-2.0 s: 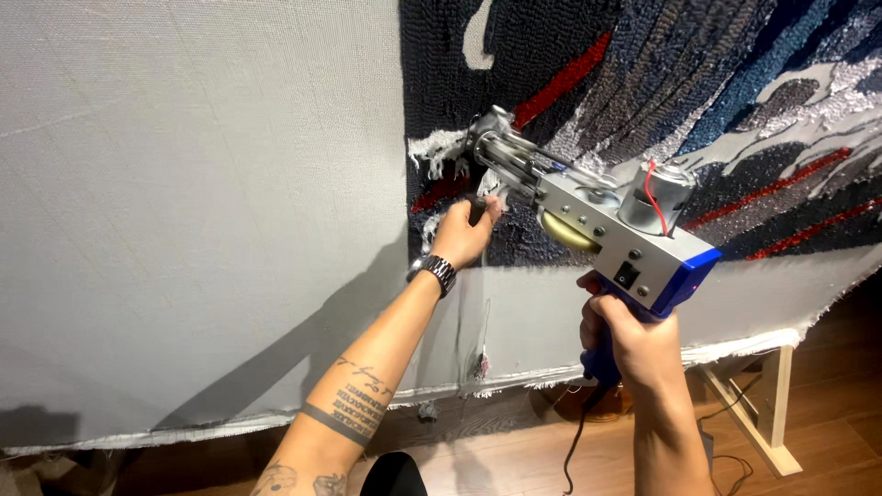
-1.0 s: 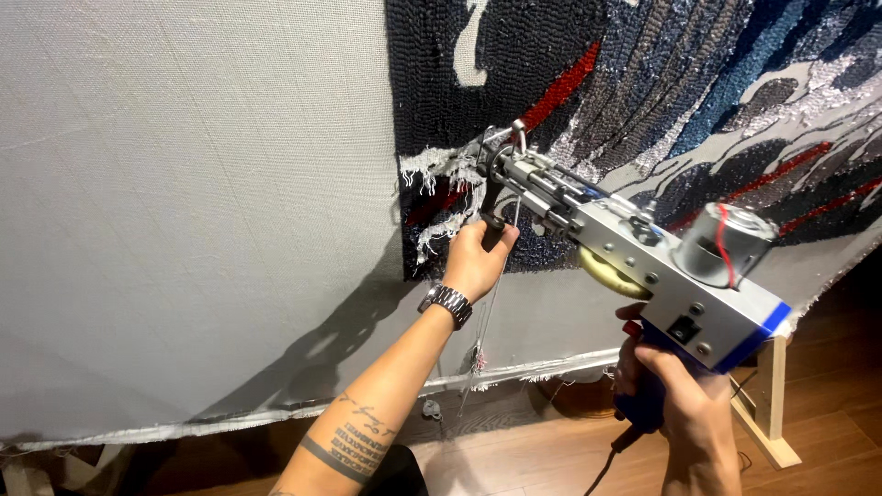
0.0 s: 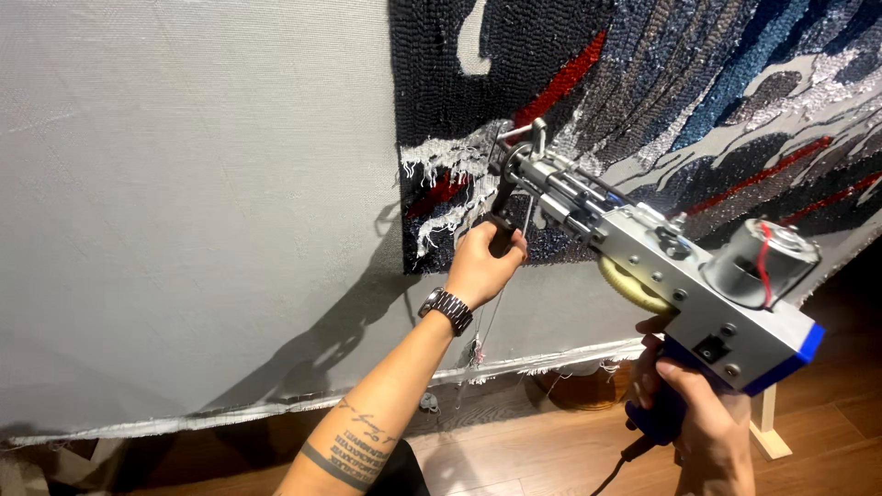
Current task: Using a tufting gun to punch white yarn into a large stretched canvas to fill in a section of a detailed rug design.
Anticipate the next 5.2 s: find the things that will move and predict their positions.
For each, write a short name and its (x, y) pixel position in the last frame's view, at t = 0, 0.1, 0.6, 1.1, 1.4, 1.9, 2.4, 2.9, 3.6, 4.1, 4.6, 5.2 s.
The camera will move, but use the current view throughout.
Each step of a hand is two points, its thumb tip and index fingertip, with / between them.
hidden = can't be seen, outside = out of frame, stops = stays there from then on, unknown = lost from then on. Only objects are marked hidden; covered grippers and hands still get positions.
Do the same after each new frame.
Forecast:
silver and blue tufting gun: (661, 278) (647, 272) (624, 256) (607, 241) (593, 231) (594, 223) (604, 231) (666, 262) (653, 265) (628, 258) (624, 254) (594, 230)
left hand: (523, 243)/(520, 245) (511, 250)/(513, 252) (506, 249)/(504, 249) (505, 223)/(497, 237) (490, 215)/(487, 229) (490, 204)/(485, 214) (495, 205)/(497, 203) (537, 217)/(525, 237) (515, 236)/(507, 252) (516, 241)/(507, 246) (506, 231)/(503, 233) (494, 219)/(488, 212)
right hand: (662, 361)/(640, 336) (653, 354)/(636, 335) (630, 335)/(614, 318) (614, 318)/(599, 300) (598, 307)/(585, 291) (600, 297)/(587, 284) (602, 302)/(588, 279) (662, 347)/(638, 315) (655, 347)/(634, 319) (636, 339)/(616, 320) (631, 332)/(613, 311) (608, 307)/(595, 292)

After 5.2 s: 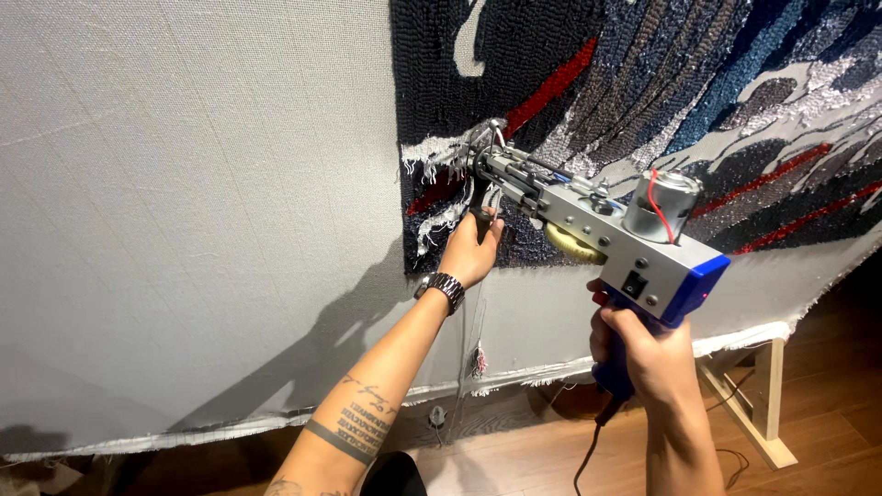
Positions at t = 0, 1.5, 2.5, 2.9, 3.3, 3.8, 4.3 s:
silver and blue tufting gun: (595, 234) (594, 230) (666, 278) (631, 265) (618, 255) (606, 240) (585, 232)
left hand: (499, 222)/(493, 217) (491, 206)/(489, 197) (536, 238)/(529, 245) (515, 250)/(507, 257) (509, 251)/(504, 258) (509, 232)/(507, 235) (497, 215)/(493, 213)
right hand: (607, 308)/(594, 294) (593, 293)/(586, 283) (661, 355)/(645, 334) (632, 341)/(618, 326) (619, 331)/(609, 319) (613, 308)/(599, 298) (594, 300)/(583, 289)

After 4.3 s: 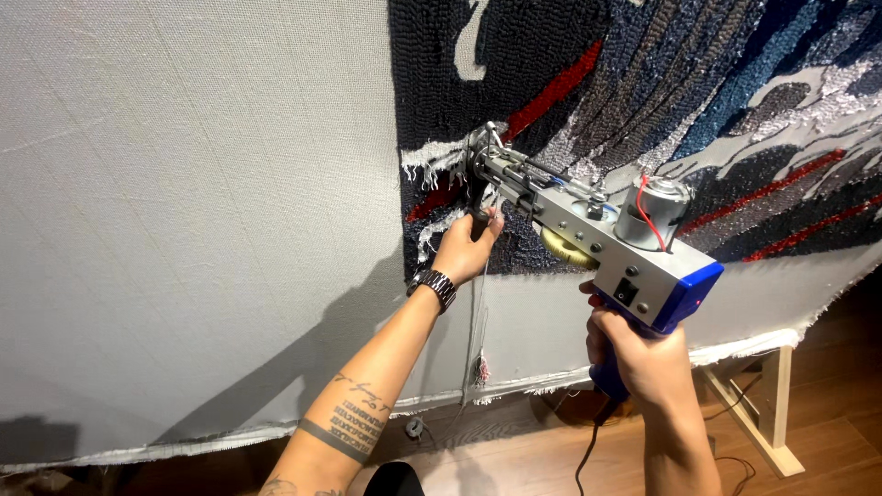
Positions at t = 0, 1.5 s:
silver and blue tufting gun: (590, 237) (669, 322)
left hand: (500, 218)/(496, 216) (549, 241)/(544, 263)
right hand: (598, 308)/(587, 296) (652, 388)/(655, 406)

